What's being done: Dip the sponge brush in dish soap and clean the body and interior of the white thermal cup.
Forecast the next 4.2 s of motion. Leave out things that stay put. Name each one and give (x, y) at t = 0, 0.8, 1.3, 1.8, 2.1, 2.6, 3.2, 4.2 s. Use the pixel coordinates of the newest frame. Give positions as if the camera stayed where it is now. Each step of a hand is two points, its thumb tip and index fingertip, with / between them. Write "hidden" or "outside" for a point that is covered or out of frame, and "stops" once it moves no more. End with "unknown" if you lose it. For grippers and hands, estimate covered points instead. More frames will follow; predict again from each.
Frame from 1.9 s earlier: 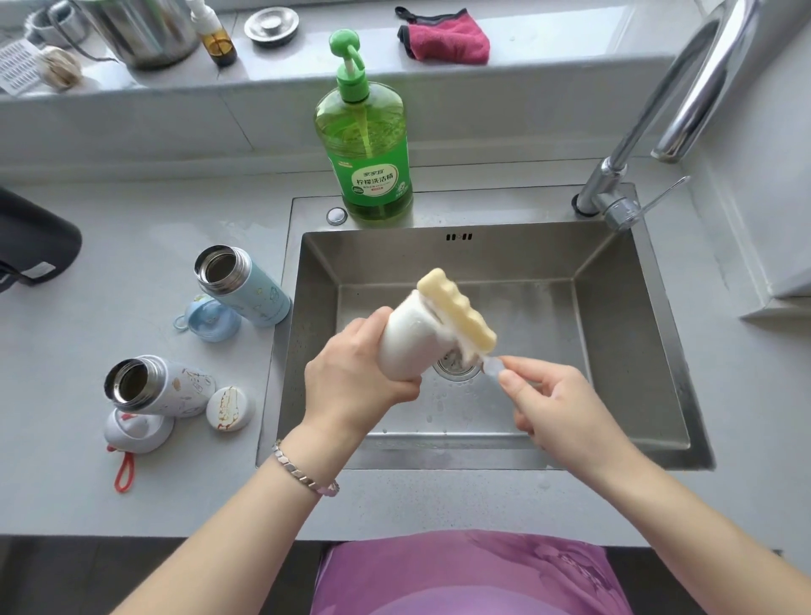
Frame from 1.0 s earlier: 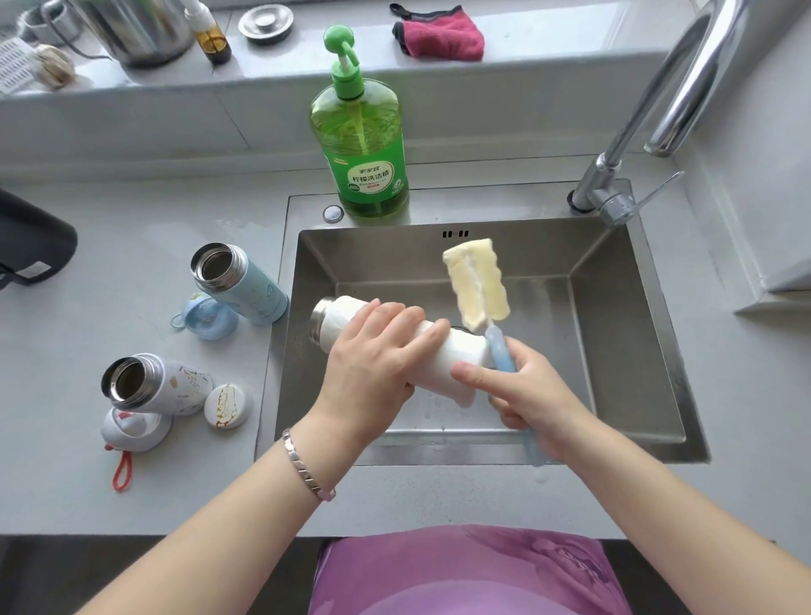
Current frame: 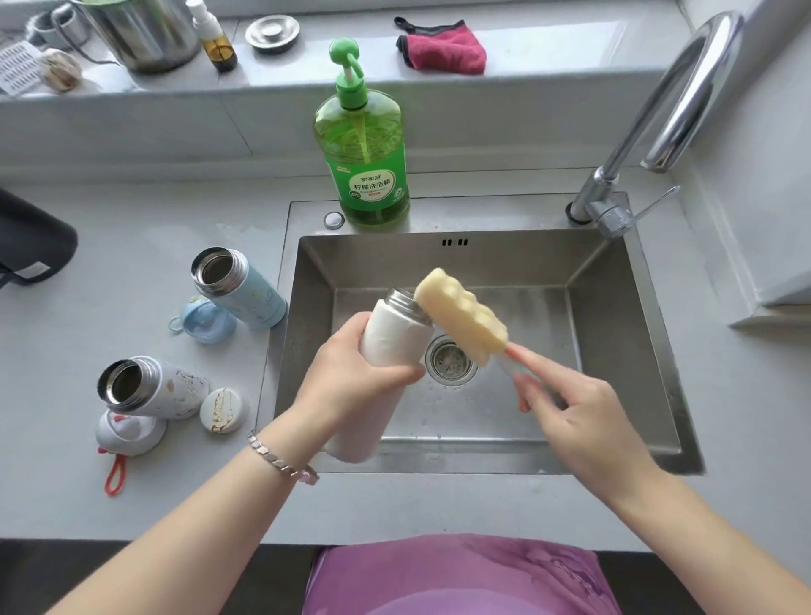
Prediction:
white thermal cup: (380, 374) (382, 361) (361, 359) (369, 366) (370, 342) (363, 341) (352, 368) (361, 398)
yellow sponge brush with blue handle: (488, 342) (473, 344) (486, 357) (484, 356) (472, 368) (460, 369) (497, 374) (478, 381)
left hand: (422, 369)/(399, 339) (417, 381)/(397, 328) (381, 395)/(380, 328) (384, 397)/(388, 332) (399, 367)/(378, 297) (403, 357)/(372, 314) (378, 400)/(377, 332) (379, 431)/(390, 359)
right hand: (513, 375)/(500, 337) (509, 369)/(484, 342) (514, 387)/(486, 358) (511, 382)/(485, 355) (500, 391)/(477, 365) (480, 393)/(462, 367) (521, 388)/(498, 376) (498, 373)/(502, 386)

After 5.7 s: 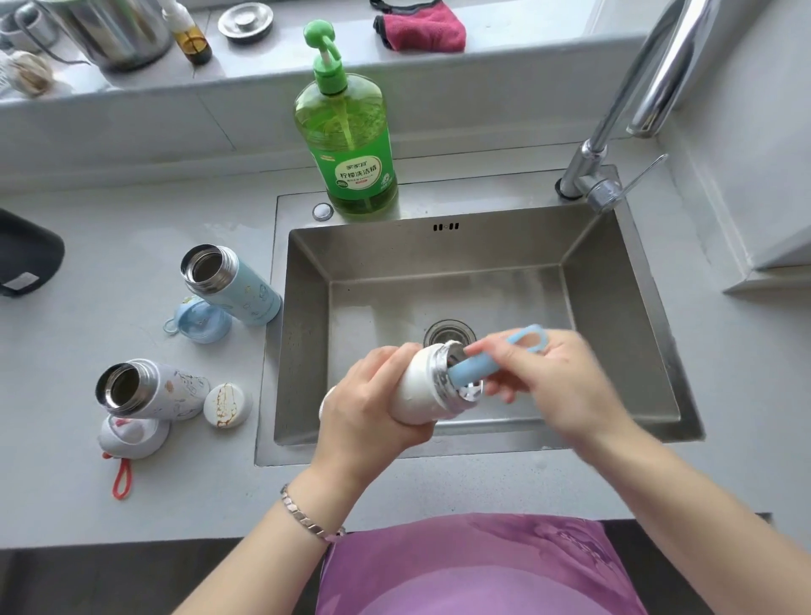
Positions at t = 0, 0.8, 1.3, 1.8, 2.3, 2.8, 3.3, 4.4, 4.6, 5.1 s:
white thermal cup: (408, 391) (411, 394) (413, 400) (429, 401) (398, 389) (390, 393) (405, 401) (384, 408) (384, 409) (364, 411)
yellow sponge brush with blue handle: (459, 374) (456, 383) (473, 375) (469, 381) (449, 363) (419, 391) (425, 399) (437, 415) (436, 399) (425, 383)
left hand: (431, 419)/(420, 348) (438, 424)/(418, 349) (444, 433)/(419, 358) (457, 434)/(435, 363) (433, 423)/(406, 368) (430, 425)/(395, 367) (446, 436)/(423, 369) (406, 443)/(405, 376) (407, 444)/(404, 379) (375, 446)/(373, 386)
right hand: (487, 330)/(473, 355) (489, 327)/(479, 364) (539, 305)/(522, 343) (508, 327)/(489, 350) (530, 312)/(520, 328) (475, 334)/(463, 357) (428, 369)/(427, 388) (478, 405)/(470, 416) (466, 385)/(476, 410) (476, 352)/(477, 363)

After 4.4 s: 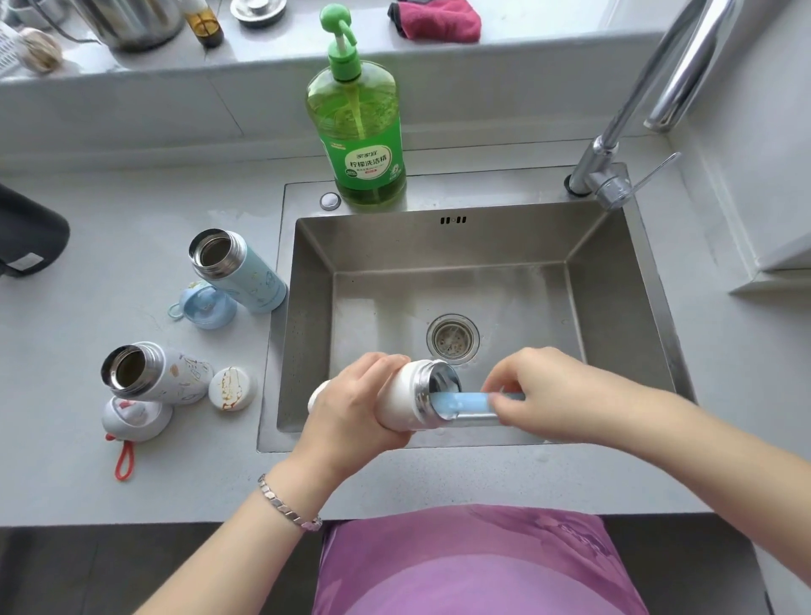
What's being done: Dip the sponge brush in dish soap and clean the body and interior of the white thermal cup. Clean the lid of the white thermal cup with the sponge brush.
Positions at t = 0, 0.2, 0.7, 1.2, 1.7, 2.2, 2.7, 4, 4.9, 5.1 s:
white thermal cup: (390, 397) (390, 398) (369, 400) (365, 393) (400, 399) (408, 389) (399, 380) (365, 270) (354, 294) (354, 294)
yellow sponge brush with blue handle: (444, 404) (444, 388) (434, 371) (427, 391) (443, 376) (439, 382) (432, 357) (458, 259) (423, 308) (432, 345)
left hand: (411, 432)/(412, 366) (412, 434)/(411, 368) (379, 435)/(379, 375) (383, 427)/(380, 366) (431, 441)/(413, 378) (441, 421)/(423, 360) (440, 407)/(416, 353) (384, 294)/(369, 263) (283, 382)/(261, 352) (261, 388)/(227, 358)
right hand: (485, 395)/(476, 406) (474, 374)/(484, 400) (486, 342)/(485, 354) (482, 370)/(496, 396) (482, 306)/(475, 334) (443, 349)/(437, 371) (452, 336)/(448, 343) (505, 238)/(496, 240) (483, 331)/(462, 318) (500, 365)/(468, 367)

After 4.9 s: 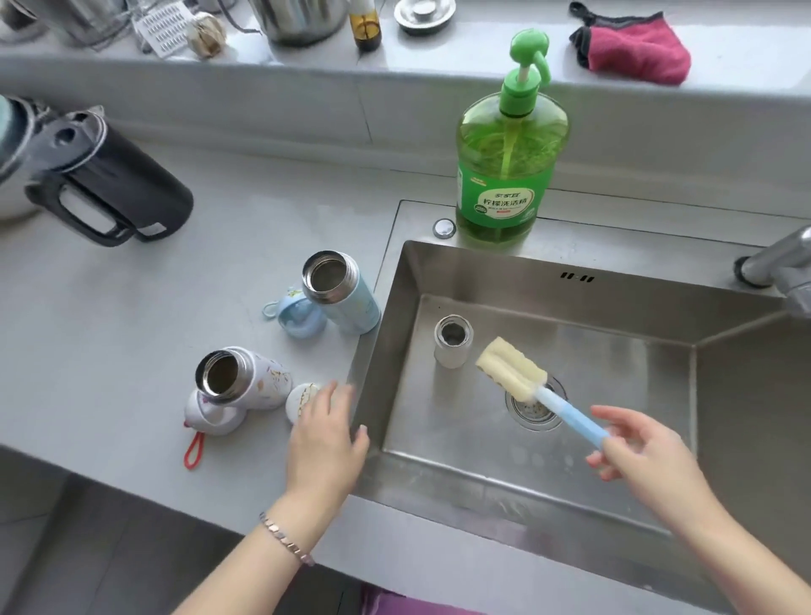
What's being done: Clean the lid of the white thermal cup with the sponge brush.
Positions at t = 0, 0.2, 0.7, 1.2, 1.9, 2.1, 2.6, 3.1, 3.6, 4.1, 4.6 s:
yellow sponge brush with blue handle: (535, 388) (536, 435) (596, 449) (579, 478) (597, 450) (594, 473) (602, 470) (588, 495) (600, 505) (616, 484) (695, 484)
round white cup lid: (303, 402) (312, 399) (427, 402) (509, 423) (526, 410) (510, 387) (522, 396) (486, 386) (514, 395) (527, 422) (493, 393)
left hand: (360, 423)/(344, 383) (335, 418)/(309, 377) (416, 386)/(430, 374) (545, 402)/(530, 370) (559, 411)/(535, 370) (534, 391)/(522, 355) (550, 405)/(526, 359) (512, 392)/(494, 350) (547, 415)/(520, 356) (554, 442)/(532, 369) (532, 422)/(485, 334)
right hand: (608, 442)/(582, 417) (623, 492)/(577, 478) (632, 533)/(617, 520) (607, 529)/(598, 507) (635, 513)/(620, 459) (629, 537)/(612, 481) (634, 533)/(616, 477) (641, 580)/(601, 503) (655, 577)/(627, 500) (647, 530)/(658, 511) (727, 555)/(708, 500)

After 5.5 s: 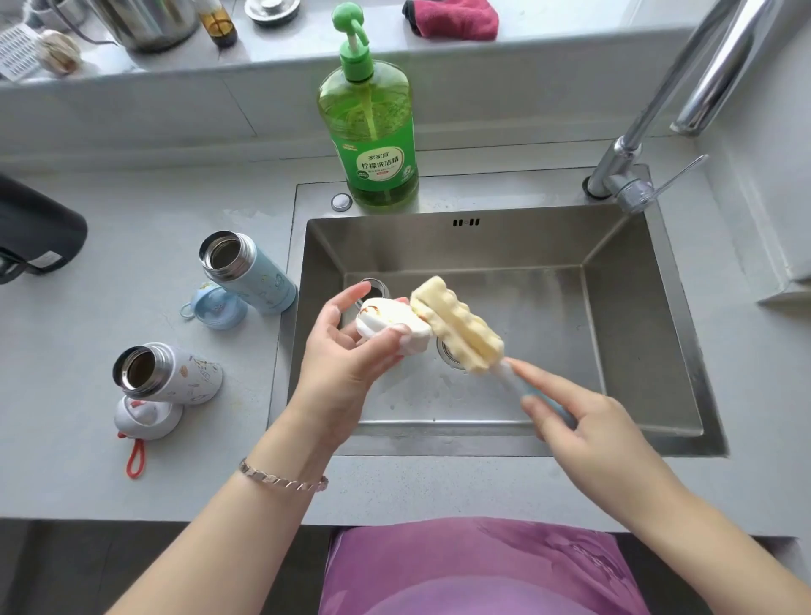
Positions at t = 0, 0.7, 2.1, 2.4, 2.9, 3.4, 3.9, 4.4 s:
yellow sponge brush with blue handle: (487, 355) (458, 362) (509, 325) (473, 347) (481, 335) (475, 348) (496, 356) (493, 348)
round white cup lid: (392, 325) (397, 335) (404, 308) (403, 308) (421, 316) (412, 309) (412, 339) (436, 353)
left hand: (417, 339)/(379, 282) (418, 329)/(422, 304) (414, 325)/(398, 276) (431, 325)/(405, 276) (440, 331)/(419, 281) (432, 326)/(415, 277) (426, 356)/(415, 304) (451, 392)/(434, 314)
right hand: (523, 398)/(498, 362) (497, 406)/(478, 362) (523, 390)/(523, 341) (498, 399)/(476, 371) (500, 388)/(478, 389) (499, 397)/(479, 397) (531, 394)/(502, 391) (523, 391)/(501, 393)

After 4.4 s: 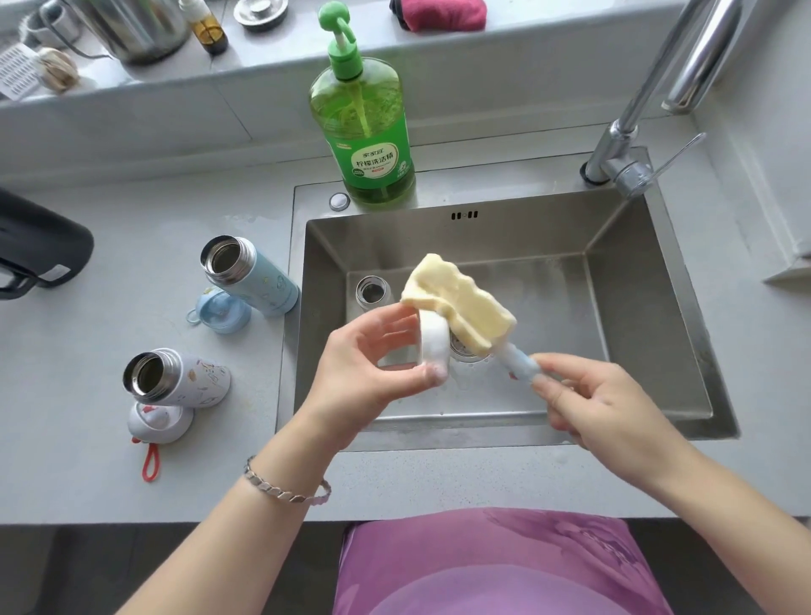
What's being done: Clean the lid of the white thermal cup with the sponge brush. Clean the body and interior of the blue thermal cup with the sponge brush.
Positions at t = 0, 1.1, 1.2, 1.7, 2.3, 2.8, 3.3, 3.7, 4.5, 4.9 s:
yellow sponge brush with blue handle: (492, 337) (502, 329) (504, 318) (465, 290) (455, 302) (451, 314) (484, 283) (460, 328) (477, 321) (478, 330)
round white cup lid: (433, 345) (370, 322) (353, 323) (369, 281) (364, 288) stops
light blue thermal cup: (251, 275) (251, 275) (251, 275) (251, 275) (251, 275) (255, 276) (379, 304) (429, 318) (433, 323) (437, 307)
left hand: (450, 382)/(431, 306) (389, 328)/(358, 306) (380, 323)/(341, 305) (385, 291)/(358, 260) (364, 309)/(346, 275) (250, 306)/(239, 285) (349, 312)/(352, 303) (394, 330)/(406, 318) (419, 340)/(418, 344) (389, 308)/(407, 314)
right hand: (523, 379)/(501, 381) (527, 358)/(508, 359) (525, 345)/(508, 346) (487, 316)/(471, 316) (478, 330)/(463, 333) (475, 339)/(460, 345) (507, 321)/(489, 332) (503, 362)/(491, 376) (519, 356)/(502, 366) (520, 368)/(503, 350)

